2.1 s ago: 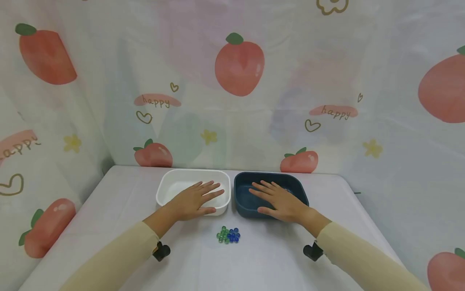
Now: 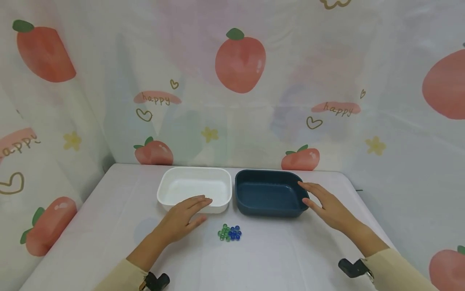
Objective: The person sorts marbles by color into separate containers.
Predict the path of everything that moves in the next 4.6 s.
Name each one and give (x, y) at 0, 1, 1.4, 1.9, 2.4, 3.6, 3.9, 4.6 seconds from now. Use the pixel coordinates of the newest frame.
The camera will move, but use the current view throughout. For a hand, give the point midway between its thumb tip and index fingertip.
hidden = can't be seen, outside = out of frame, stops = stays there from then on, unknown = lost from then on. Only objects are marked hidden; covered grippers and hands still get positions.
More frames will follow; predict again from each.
left hand: (218, 209) (216, 213) (217, 217) (219, 218) (219, 218) (225, 222) (227, 224) (230, 230)
right hand: (308, 192) (318, 191) (319, 191) (318, 192) (317, 193) (314, 197) stops

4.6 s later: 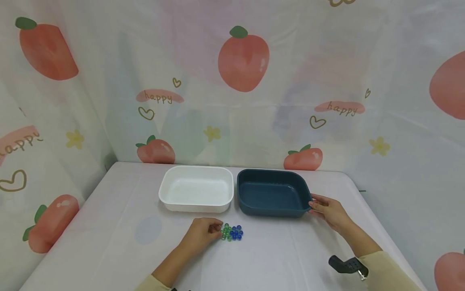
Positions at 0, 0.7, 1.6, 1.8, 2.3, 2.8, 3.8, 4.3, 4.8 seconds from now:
green glass marble: (222, 232) (222, 231) (221, 230) (222, 230) (221, 228) (223, 225) (226, 213) (230, 210) (237, 205)
left hand: (231, 229) (231, 231) (231, 231) (231, 230) (230, 228) (231, 224) (233, 210) (237, 208) (244, 203)

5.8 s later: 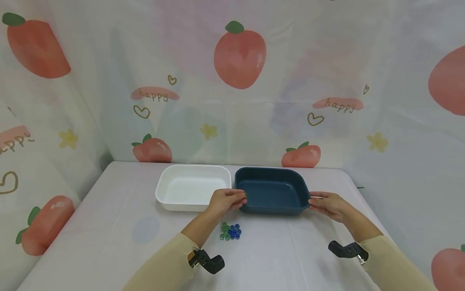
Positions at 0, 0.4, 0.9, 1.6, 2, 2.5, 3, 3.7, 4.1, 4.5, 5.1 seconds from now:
green glass marble: (245, 196) (246, 196) (245, 196) (248, 189) (249, 185) stops
left hand: (252, 192) (253, 193) (253, 193) (254, 194) (254, 199) (240, 213) (229, 227) (231, 234) stops

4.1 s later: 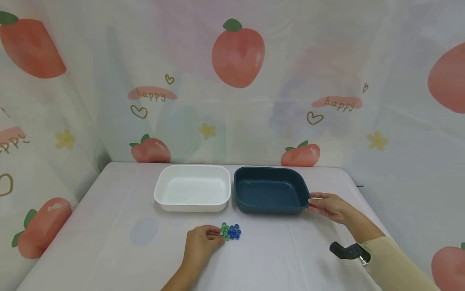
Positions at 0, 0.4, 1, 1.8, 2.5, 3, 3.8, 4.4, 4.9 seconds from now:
green glass marble: (222, 236) (222, 236) (222, 235) (220, 232) (220, 227) (228, 217) (237, 205) (243, 200) (245, 200)
left hand: (231, 236) (231, 237) (231, 237) (229, 233) (227, 225) (236, 216) (244, 203) (251, 196) (253, 197)

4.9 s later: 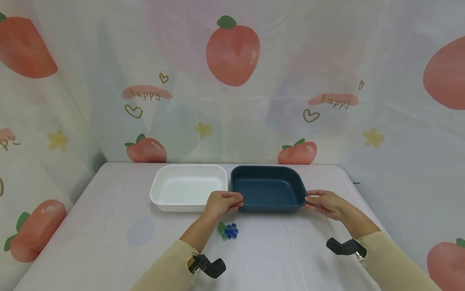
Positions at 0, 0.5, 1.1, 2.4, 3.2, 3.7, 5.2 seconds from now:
green glass marble: (242, 199) (242, 199) hidden (272, 200) (272, 200) (272, 200) hidden
left hand: (250, 196) (250, 196) (250, 197) (225, 218) (228, 225) (229, 226) (225, 222)

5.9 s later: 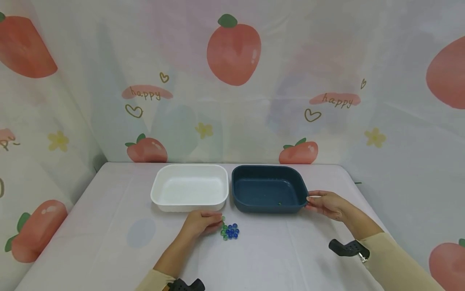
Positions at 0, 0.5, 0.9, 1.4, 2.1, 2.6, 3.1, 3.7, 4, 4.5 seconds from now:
light green glass marble: (223, 218) (229, 213) (233, 206) (237, 201) (240, 198) (244, 196) (245, 196) (262, 192) (271, 190) hidden
left hand: (231, 216) (236, 210) (239, 203) (244, 198) (247, 195) (251, 194) (252, 194) (251, 197) (245, 204) (230, 216)

